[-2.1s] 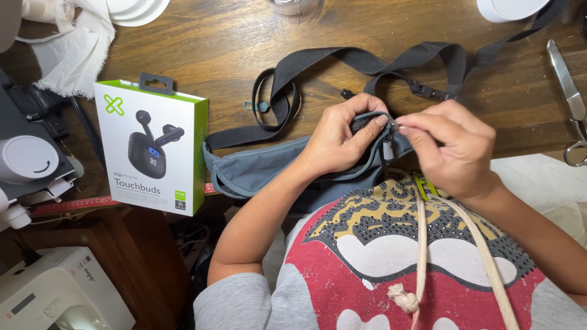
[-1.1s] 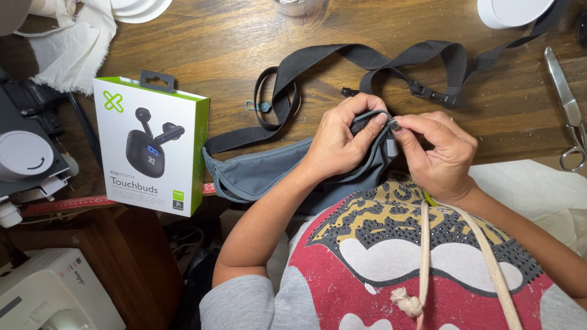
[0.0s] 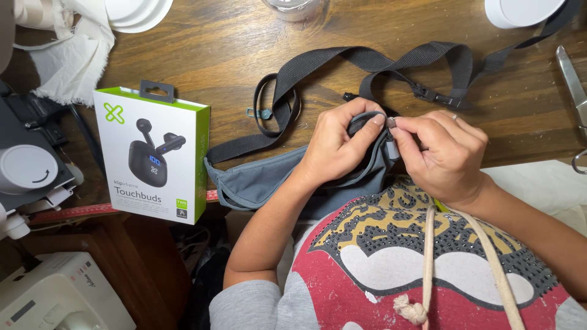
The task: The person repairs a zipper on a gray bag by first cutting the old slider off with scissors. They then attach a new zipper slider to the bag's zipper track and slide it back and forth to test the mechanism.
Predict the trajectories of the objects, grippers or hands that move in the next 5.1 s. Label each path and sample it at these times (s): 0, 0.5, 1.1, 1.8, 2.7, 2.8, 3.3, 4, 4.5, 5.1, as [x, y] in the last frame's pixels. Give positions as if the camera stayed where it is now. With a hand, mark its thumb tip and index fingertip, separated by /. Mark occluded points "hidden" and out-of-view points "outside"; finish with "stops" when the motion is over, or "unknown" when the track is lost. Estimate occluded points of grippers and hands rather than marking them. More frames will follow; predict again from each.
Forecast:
gray waist bag with black strap: [301, 180] [299, 182] [300, 178] [298, 181] [308, 184] [312, 184] [351, 175] [358, 163] [347, 165] [335, 161]
metal zipper slider: [392, 122] [386, 129] [382, 123] [381, 124] [392, 137] [395, 137] [429, 111] [410, 82] [406, 85] [401, 72]
left hand: [381, 118]/[382, 122] [373, 123]/[374, 125] [374, 113]/[374, 119] [373, 122]/[376, 126] [387, 141]/[392, 125] [389, 138]/[393, 130] [416, 131]/[427, 125] [395, 86]/[405, 79] [392, 88]/[400, 85] [379, 95]/[395, 82]
right hand: [398, 122]/[400, 124] [397, 125]/[392, 126] [387, 128]/[388, 128] [395, 123]/[389, 123] [407, 131]/[401, 121] [415, 137]/[424, 117] [435, 142]/[441, 150] [430, 96]/[431, 93] [417, 95]/[427, 88] [408, 88]/[413, 89]

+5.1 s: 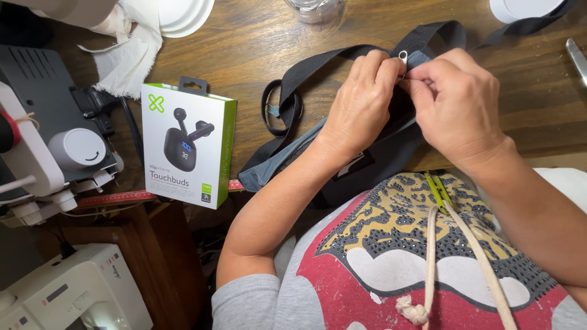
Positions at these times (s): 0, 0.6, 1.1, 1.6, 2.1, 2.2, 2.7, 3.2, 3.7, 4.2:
gray waist bag with black strap: [344, 147] [345, 142] [345, 141] [345, 142] [343, 140] [341, 140] [338, 139] [332, 140] [337, 144] [339, 144]
metal zipper slider: [403, 62] [397, 68] [395, 67] [399, 66] [403, 74] [404, 72] [397, 72] [395, 72] [397, 72] [402, 76]
left hand: [384, 85]/[398, 72] [389, 81]/[389, 76] [381, 83]/[392, 78] [389, 84]/[393, 67] [396, 81]/[396, 72] [393, 81]/[396, 72] [390, 80]/[390, 74] [392, 118]/[378, 112] [395, 94]/[388, 83] [406, 111]/[398, 82]
right hand: [410, 77]/[414, 77] [414, 79]/[416, 85] [414, 73]/[412, 81] [414, 79]/[408, 76] [406, 77]/[413, 68] [407, 72]/[415, 58] [416, 77]/[396, 66] [408, 78]/[397, 68] [408, 70]/[409, 67] [419, 72]/[411, 73]

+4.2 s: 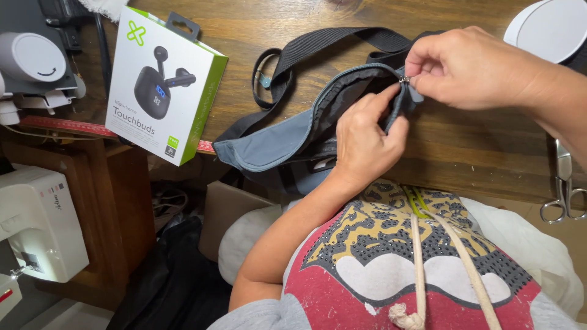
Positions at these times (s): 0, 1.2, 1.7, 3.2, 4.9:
gray waist bag with black strap: [323, 130] [323, 144] [319, 139] [319, 140] [339, 107]
metal zipper slider: [405, 80] [414, 126] [409, 128] [414, 122] [430, 151]
left hand: [397, 117]/[399, 85] [422, 135]/[406, 134] [411, 150]/[396, 139] [410, 141]/[401, 134] [425, 158]/[419, 148]
right hand: [422, 81]/[414, 80] [425, 129]/[439, 145] [418, 129]/[438, 146] [423, 136]/[425, 124] outside

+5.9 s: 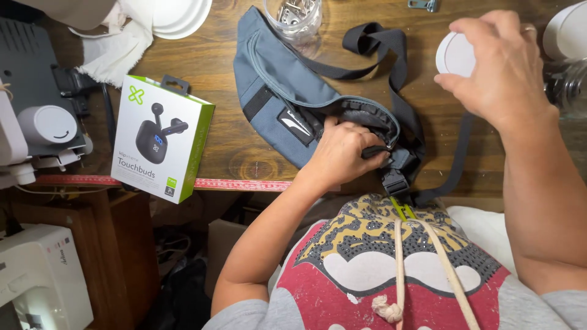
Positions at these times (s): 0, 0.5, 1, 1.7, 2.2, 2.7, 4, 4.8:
gray waist bag with black strap: [312, 105] [312, 105] [311, 102] [311, 102] [311, 102] [310, 106] [323, 101] [322, 103]
round white plastic lid: [466, 53] outside hidden hidden hidden hidden hidden hidden
right hand: [438, 77]/[455, 22] [292, 24]/[278, 22] unknown

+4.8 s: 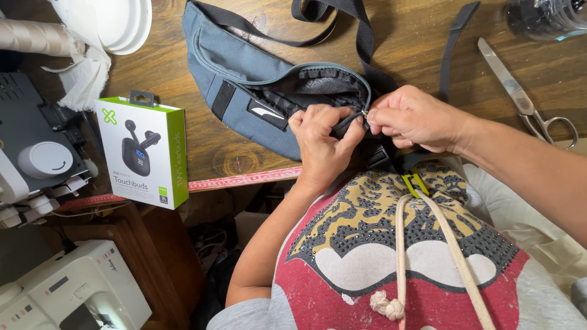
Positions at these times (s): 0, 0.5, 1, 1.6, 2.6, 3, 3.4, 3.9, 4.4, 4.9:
gray waist bag with black strap: [273, 84] [277, 82] [281, 81] [289, 74] [289, 73] [287, 74] [282, 74] [279, 71] [279, 73] [272, 74]
metal zipper slider: [365, 113] [374, 112] [374, 116] [383, 112] [362, 123] [359, 123] [361, 123] [360, 119] [363, 120] [355, 116]
left hand: [361, 120]/[355, 117] [370, 121]/[363, 116] [375, 124]/[367, 119] [384, 120]/[372, 116] [349, 121]/[357, 127] [348, 118]/[350, 118] [355, 122]/[348, 130] [352, 118]/[343, 130] [356, 122]/[346, 133] [341, 135]/[355, 122]
right hand: [370, 123]/[373, 136] [382, 112]/[390, 126] [386, 122]/[381, 135] [399, 117]/[391, 113] [365, 127]/[371, 130] [368, 128]/[369, 134] [368, 128]/[367, 131] [373, 127]/[371, 122] [371, 127]/[375, 113] [369, 118]/[361, 111]

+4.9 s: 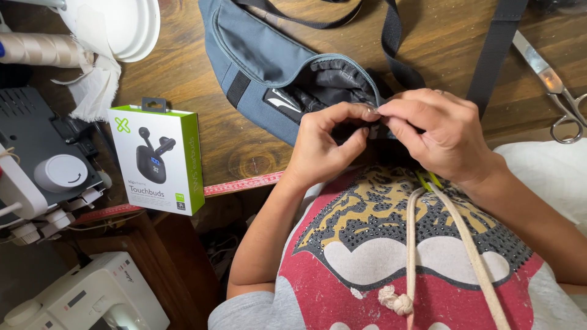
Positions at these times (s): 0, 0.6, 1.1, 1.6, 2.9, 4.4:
gray waist bag with black strap: [289, 73] [284, 79] [283, 78] [281, 79] [276, 84] [278, 85]
metal zipper slider: [376, 111] [378, 116] [377, 114] [377, 111] [369, 116] [361, 117]
left hand: [362, 131]/[376, 117] [373, 114]/[368, 103] [380, 99]/[370, 99] [362, 130]/[362, 117] [362, 126]/[359, 122] [351, 125]/[347, 128]
right hand: [391, 112]/[382, 105] [383, 115]/[380, 117] [390, 112]/[380, 119] [383, 110]/[383, 115] [375, 110]/[376, 108] [367, 119]/[369, 118]

